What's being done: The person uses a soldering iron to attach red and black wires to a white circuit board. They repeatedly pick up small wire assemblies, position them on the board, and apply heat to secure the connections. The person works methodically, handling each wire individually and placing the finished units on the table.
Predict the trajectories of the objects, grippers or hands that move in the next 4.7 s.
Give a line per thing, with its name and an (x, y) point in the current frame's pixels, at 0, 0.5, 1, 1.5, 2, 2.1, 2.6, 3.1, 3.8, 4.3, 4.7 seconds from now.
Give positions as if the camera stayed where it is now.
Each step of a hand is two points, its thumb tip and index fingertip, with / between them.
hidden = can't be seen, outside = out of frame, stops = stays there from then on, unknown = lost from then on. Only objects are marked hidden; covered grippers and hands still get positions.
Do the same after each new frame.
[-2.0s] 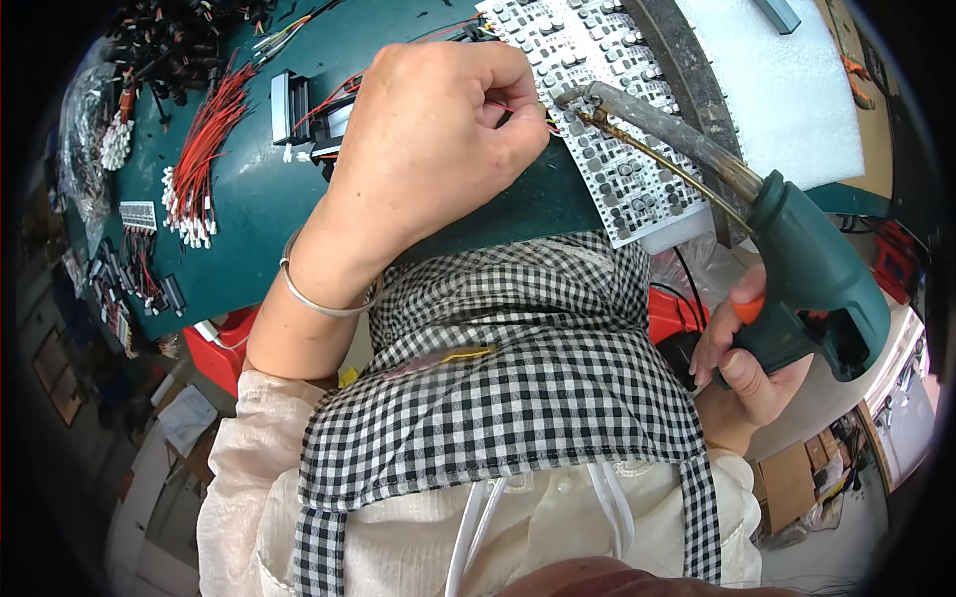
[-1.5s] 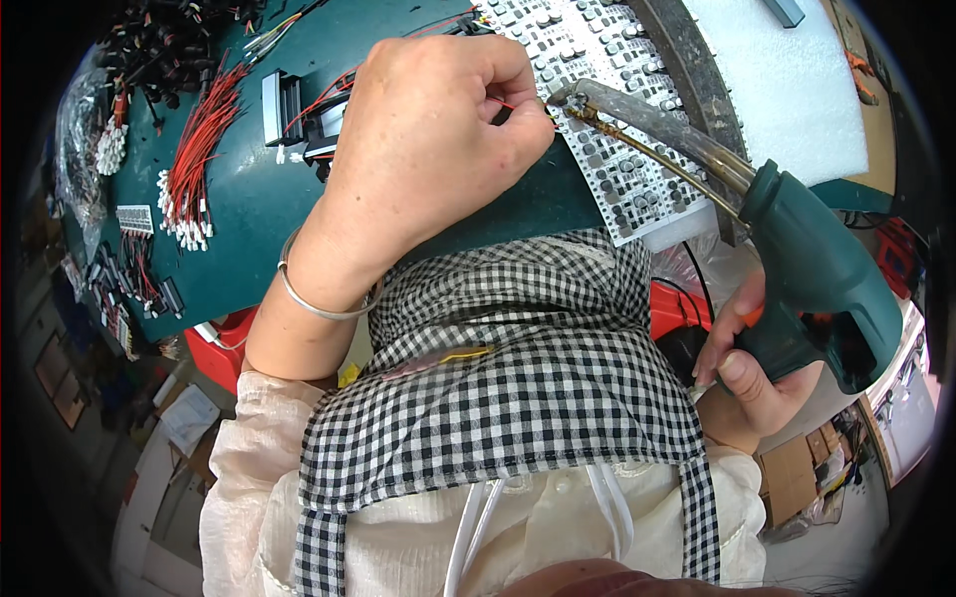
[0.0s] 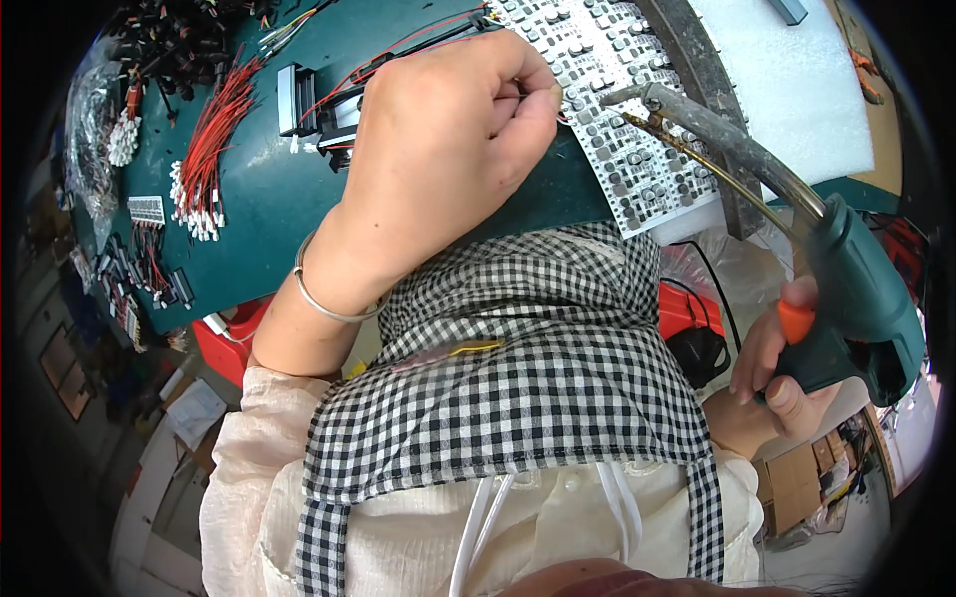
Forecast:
green soldering gun with orange trigger: (848, 269) (824, 258) (806, 254) (866, 259) (870, 254) (871, 247) (876, 234) (875, 227) (810, 108) (795, 118) (806, 116)
short black cable with colored leads: hidden hidden hidden hidden hidden hidden hidden hidden (574, 213) (598, 241) (606, 240)
red and black wire with white connector: (523, 93) (520, 100) (520, 101) (520, 101) (502, 110) (498, 112) (479, 123) stops
left hand: (541, 98)/(534, 93) (536, 98)/(529, 101) (535, 97)/(527, 100) (537, 100)/(526, 102) (531, 103)/(524, 99) (521, 125)/(520, 111) (302, 53)/(294, 38) (194, 45)/(180, 44) (516, 213)/(500, 231) (600, 257)/(615, 208) (608, 257)/(610, 212)
right hand: (779, 389)/(794, 262) (749, 373)/(767, 275) (733, 346)/(768, 294) (785, 380)/(798, 255) (800, 377)/(813, 241) (801, 373)/(816, 239) (813, 355)/(821, 224) (807, 350)/(816, 222) (664, 240)/(732, 112) (634, 247)/(709, 128) (641, 252)/(710, 136)

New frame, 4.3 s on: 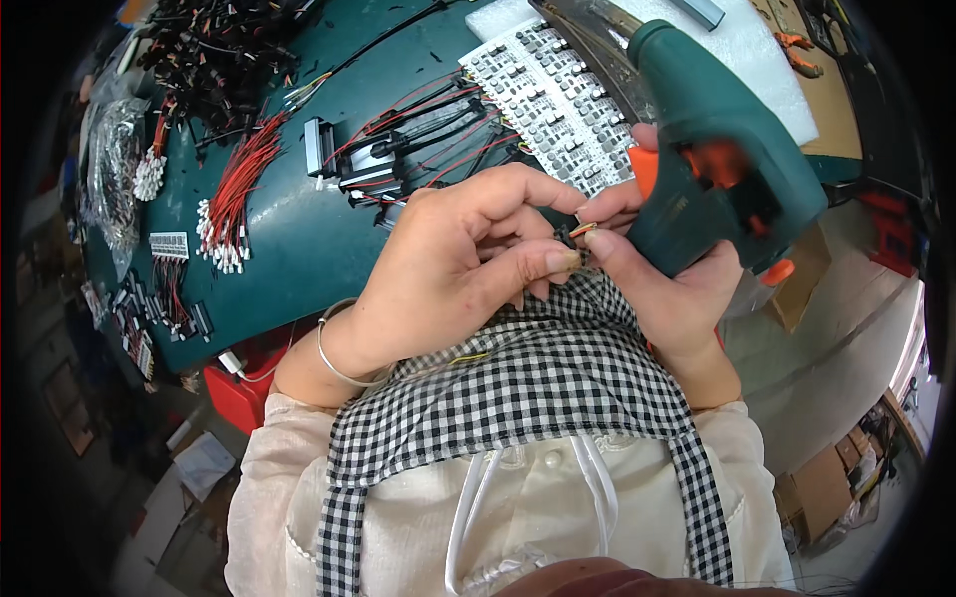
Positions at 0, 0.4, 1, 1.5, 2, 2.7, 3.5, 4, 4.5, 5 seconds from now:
green soldering gun with orange trigger: (702, 104) (711, 100) (691, 109) (702, 103) (694, 95) (688, 116) (665, 113) (643, 152) (640, 153) (682, 124)
left hand: (563, 247)/(572, 210) (568, 244)/(567, 213) (570, 236)/(565, 204) (567, 223)/(563, 201) (569, 233)/(569, 200) (561, 241)/(566, 218) (546, 267)/(534, 246) (545, 252)/(533, 237) (550, 250)/(542, 234) (549, 249)/(543, 231)
right hand: (593, 239)/(637, 134) (600, 244)/(637, 139) (604, 244)/(625, 144) (598, 235)/(632, 140) (597, 234)/(624, 141) (609, 234)/(636, 145) (586, 249)/(604, 216) (584, 264)/(589, 172) (576, 259)/(585, 180) (585, 251)/(619, 153)

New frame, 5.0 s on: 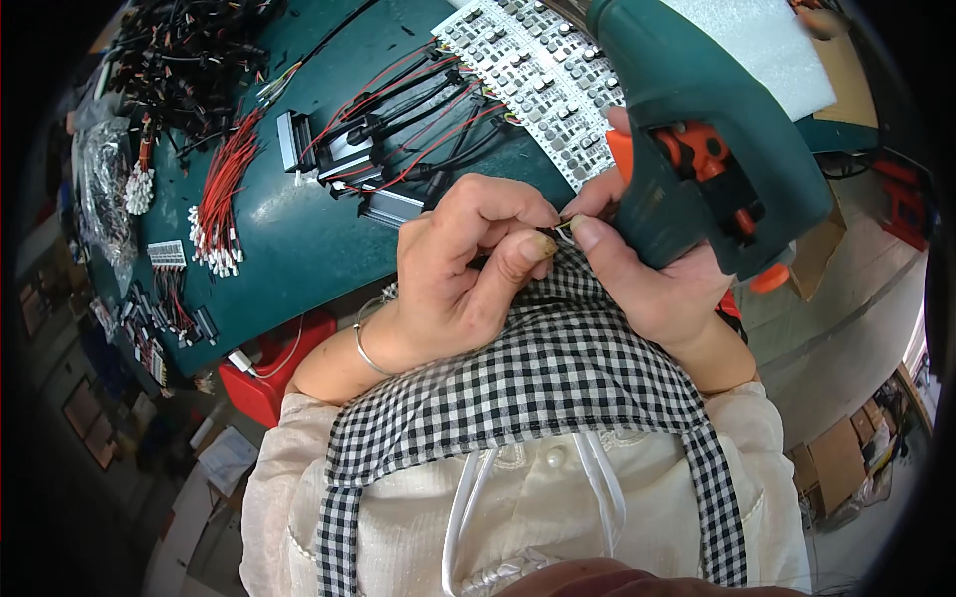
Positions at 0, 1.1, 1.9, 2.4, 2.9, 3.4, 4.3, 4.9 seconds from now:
green soldering gun with orange trigger: (687, 82) (819, 207) (776, 239) (755, 242) (800, 225) (800, 238) (765, 252) (814, 247)
short black cable with colored leads: (544, 233) (493, 137) (494, 134) (497, 134) (497, 134) (495, 131) (501, 138) (503, 138)
left hand: (542, 233)/(535, 212) (506, 140)/(510, 130) (515, 138)/(513, 134) (512, 141)/(507, 136) (511, 138)/(509, 134) (516, 140)/(514, 136) stops
right hand: (584, 232)/(615, 119) (760, 309)/(763, 205) (727, 337)/(739, 260) (704, 330)/(730, 254) (739, 331)/(752, 246) (743, 336)/(751, 243) (715, 339)/(738, 285) (755, 342)/(762, 248)

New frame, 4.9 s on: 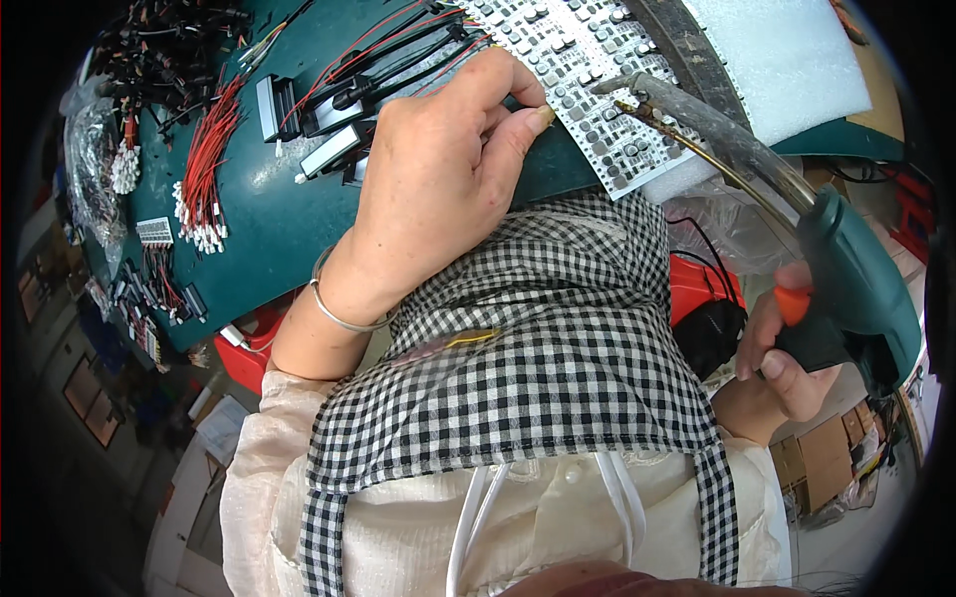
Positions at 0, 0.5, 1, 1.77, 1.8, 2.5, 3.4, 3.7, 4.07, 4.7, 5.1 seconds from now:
green soldering gun with orange trigger: (844, 261) (791, 254) (860, 255) (841, 267) (842, 265) (822, 287) (819, 294) (819, 294) (813, 288) (776, 272) (835, 280)
short black cable with colored leads: (514, 103) (511, 104) (513, 106) (533, 122) (539, 124) (521, 110) hidden hidden hidden hidden hidden
left hand: (531, 111)/(524, 108) (529, 112)/(522, 109) (530, 114)/(523, 111) (523, 131)/(537, 112) (523, 131)/(541, 113) (541, 127)/(533, 112) (545, 123)/(549, 112) (535, 121)/(537, 109) stops
right hand: (774, 354)/(789, 251) (720, 355)/(775, 256) (783, 362)/(798, 243) (774, 362)/(790, 256) (772, 363)/(789, 256) (754, 363)/(778, 275) (743, 375)/(770, 285) (742, 373)/(768, 285) (732, 364)/(763, 282) (702, 351)/(730, 292) (746, 366)/(773, 264)

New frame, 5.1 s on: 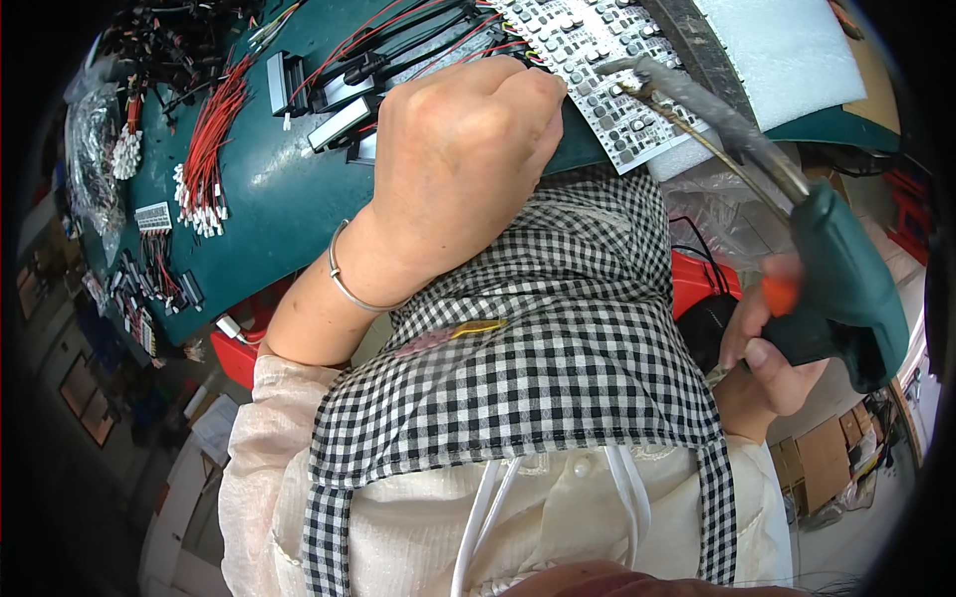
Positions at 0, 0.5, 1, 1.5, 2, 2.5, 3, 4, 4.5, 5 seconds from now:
green soldering gun with orange trigger: (836, 257) (848, 253) (851, 252) (846, 263) (789, 266) (774, 272) (847, 271) hidden hidden hidden
short black cable with colored leads: hidden (538, 83) (532, 83) (522, 105) (532, 106) (536, 108) (539, 103) (506, 142) stops
black plastic housing: hidden hidden hidden hidden hidden hidden hidden hidden outside (828, 101)
left hand: (542, 102)/(549, 92) (525, 86)/(542, 71) (546, 96)/(551, 76) (551, 98)/(544, 81) (553, 100)/(551, 81) (557, 104)/(556, 91) (554, 105)/(553, 92) (454, 126)/(452, 71) (177, 152)/(174, 142) (202, 144)/(196, 146)
right hand: (754, 342)/(776, 244) (770, 346)/(783, 242) (774, 340)/(791, 235) (767, 347)/(784, 243) (710, 339)/(739, 282) (704, 337)/(727, 281) (754, 349)/(786, 240) (799, 73)/(850, 47) unknown

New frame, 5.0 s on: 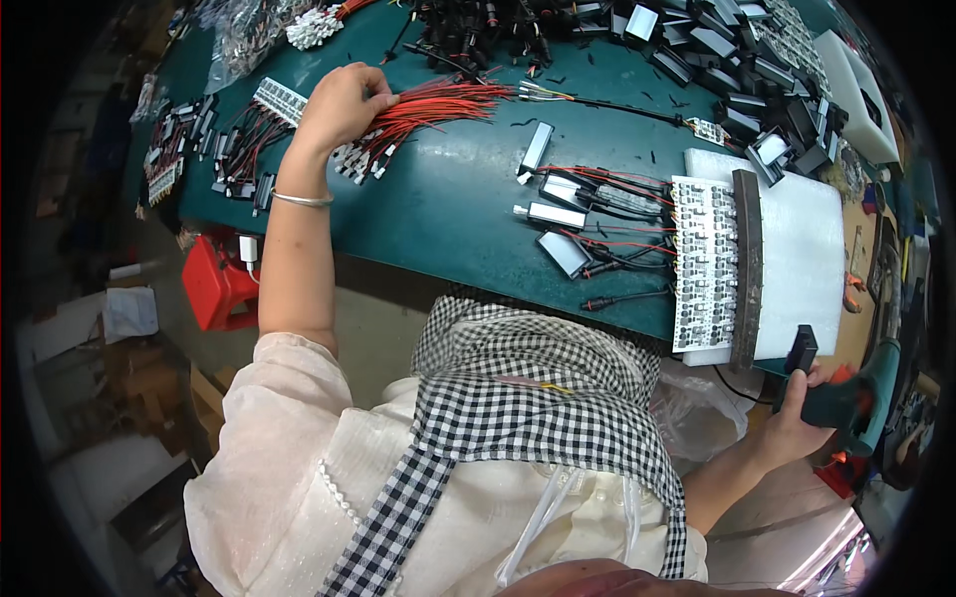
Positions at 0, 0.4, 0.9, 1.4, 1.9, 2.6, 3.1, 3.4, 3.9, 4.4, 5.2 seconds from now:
green soldering gun with orange trigger: (878, 381) (872, 372) (852, 383) (836, 363) (833, 356) (822, 344) (838, 346) (832, 346) (828, 340) (822, 333) (811, 340)
red and black wire with white connector: (403, 99) (345, 43) (491, 186) (476, 164) (627, 246) (604, 202) (653, 291) (616, 304) (660, 323) (666, 331) (673, 330)
black plastic housing: (802, 349) (781, 356) (752, 388) (738, 363) (731, 361) (701, 372) (720, 360) (722, 362) (716, 364) (709, 363) (697, 363)
left hand: (394, 97)/(383, 91) (321, 57)/(317, 62) (473, 189)/(478, 164) (462, 163)/(457, 164) (614, 246)/(614, 244) (608, 212)/(613, 192) (682, 316)/(695, 306) (696, 259)/(707, 259) (680, 338)/(677, 339) (683, 346)/(679, 349) (679, 345)/(691, 331)
right hand: (798, 367)/(847, 360) (778, 377)/(836, 356) (751, 415)/(816, 365) (746, 394)/(796, 339) (740, 380)/(789, 332) (723, 376)/(784, 331) (745, 360)/(799, 331) (749, 360)/(799, 332) (742, 360)/(791, 329) (732, 359)/(785, 324) (711, 367)/(767, 325)

